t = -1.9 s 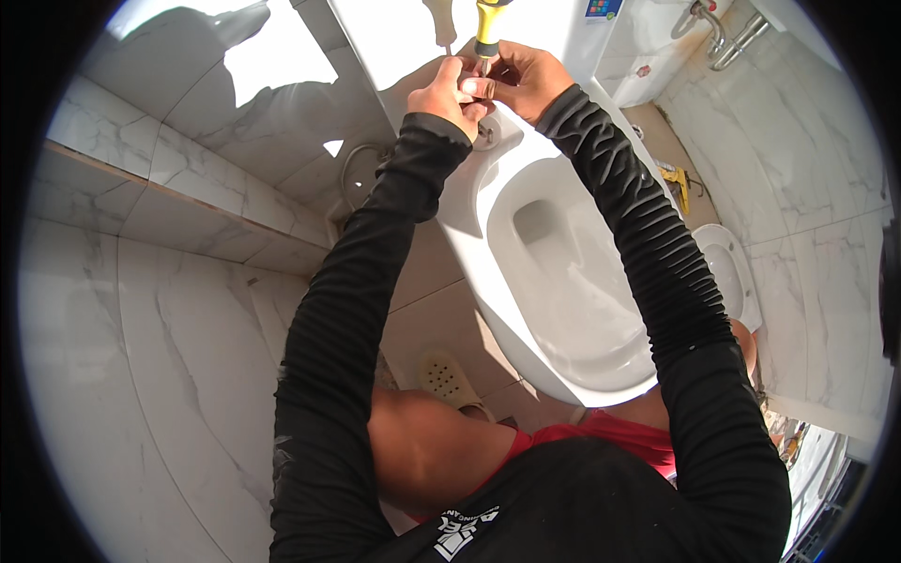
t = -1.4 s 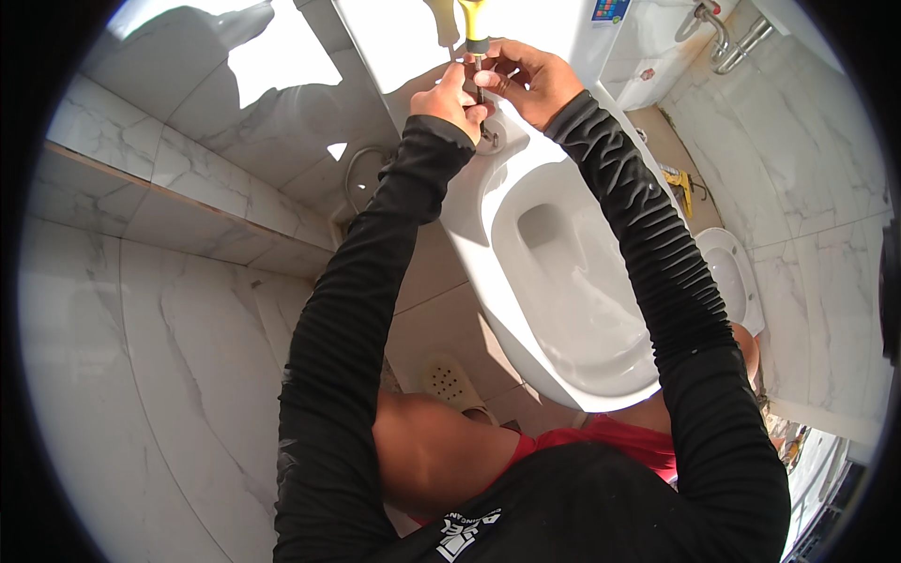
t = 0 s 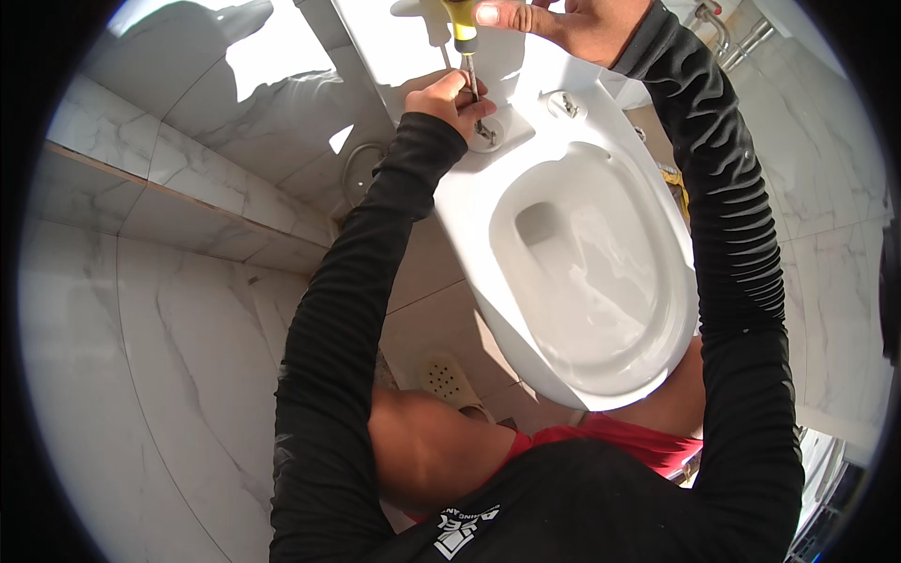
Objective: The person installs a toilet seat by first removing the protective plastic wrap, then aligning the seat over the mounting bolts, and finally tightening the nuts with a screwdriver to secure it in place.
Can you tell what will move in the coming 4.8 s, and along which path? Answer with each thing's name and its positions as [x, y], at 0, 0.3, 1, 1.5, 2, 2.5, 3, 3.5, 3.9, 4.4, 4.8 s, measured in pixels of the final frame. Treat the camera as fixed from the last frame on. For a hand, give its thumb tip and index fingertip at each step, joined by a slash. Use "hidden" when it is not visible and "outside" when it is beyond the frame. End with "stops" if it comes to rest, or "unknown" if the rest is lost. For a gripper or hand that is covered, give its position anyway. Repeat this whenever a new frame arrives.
yellow-handled screwdriver: [466, 44] [469, 45] [461, 47] outside [778, 353] [762, 335] [789, 289] hidden hidden hidden hidden
white plastic-wrapped toilet seat: [726, 277] [726, 277] [726, 277] [726, 277] [726, 277] [707, 285] [728, 274] [819, 148] [522, 11] [502, 34] [496, 47]
left hand: [486, 106]/[475, 96] [488, 139]/[465, 98] [484, 144]/[457, 117] [476, 148]/[453, 115] [463, 121]/[455, 90] [454, 131]/[454, 105] [437, 150]/[439, 114] [696, 246]/[651, 144] outside outside outside
right hand: [506, 23]/outside outside outside outside [802, 331]/[801, 326] [727, 281]/[741, 270] [752, 276]/[765, 257] unknown

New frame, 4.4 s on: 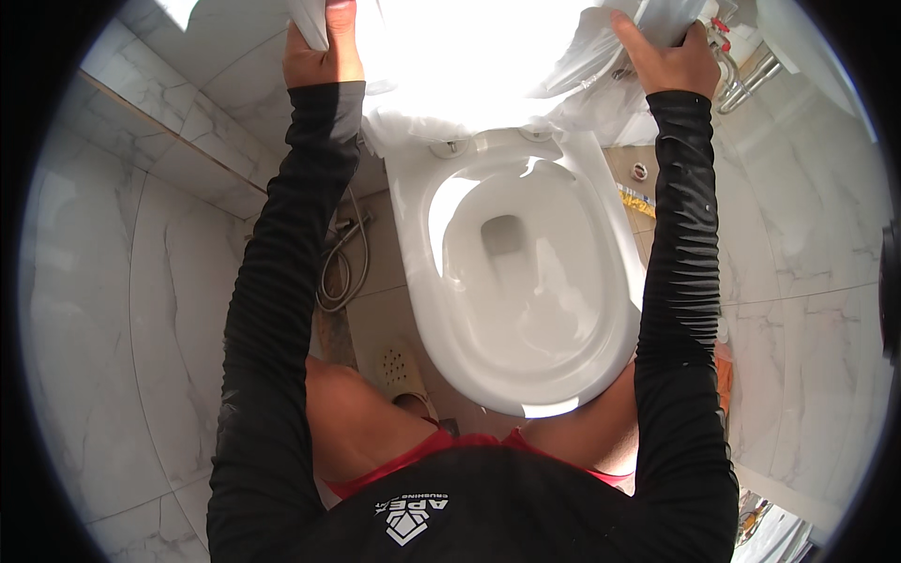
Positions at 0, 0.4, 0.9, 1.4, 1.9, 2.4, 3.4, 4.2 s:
white plastic-wrapped toilet seat: [496, 59] [490, 71] [481, 77] [481, 81] [485, 85] [483, 88] [484, 93] [484, 99]
left hand: outside/[349, 12] [319, 0]/[328, 17] [310, 8]/[319, 24] [262, 24]/[287, 29] [301, 11]/[297, 19] [301, 2]/[297, 21] [299, 14]/[293, 20] [306, 23]/[309, 39]
right hand: [628, 16]/[685, 27] [610, 14]/[670, 27] [605, 10]/[662, 20] [600, 15]/[654, 11] [604, 7]/[646, 5] [601, 2]/[647, 3] [599, 11]/[642, 7] [594, 10]/[654, 6]

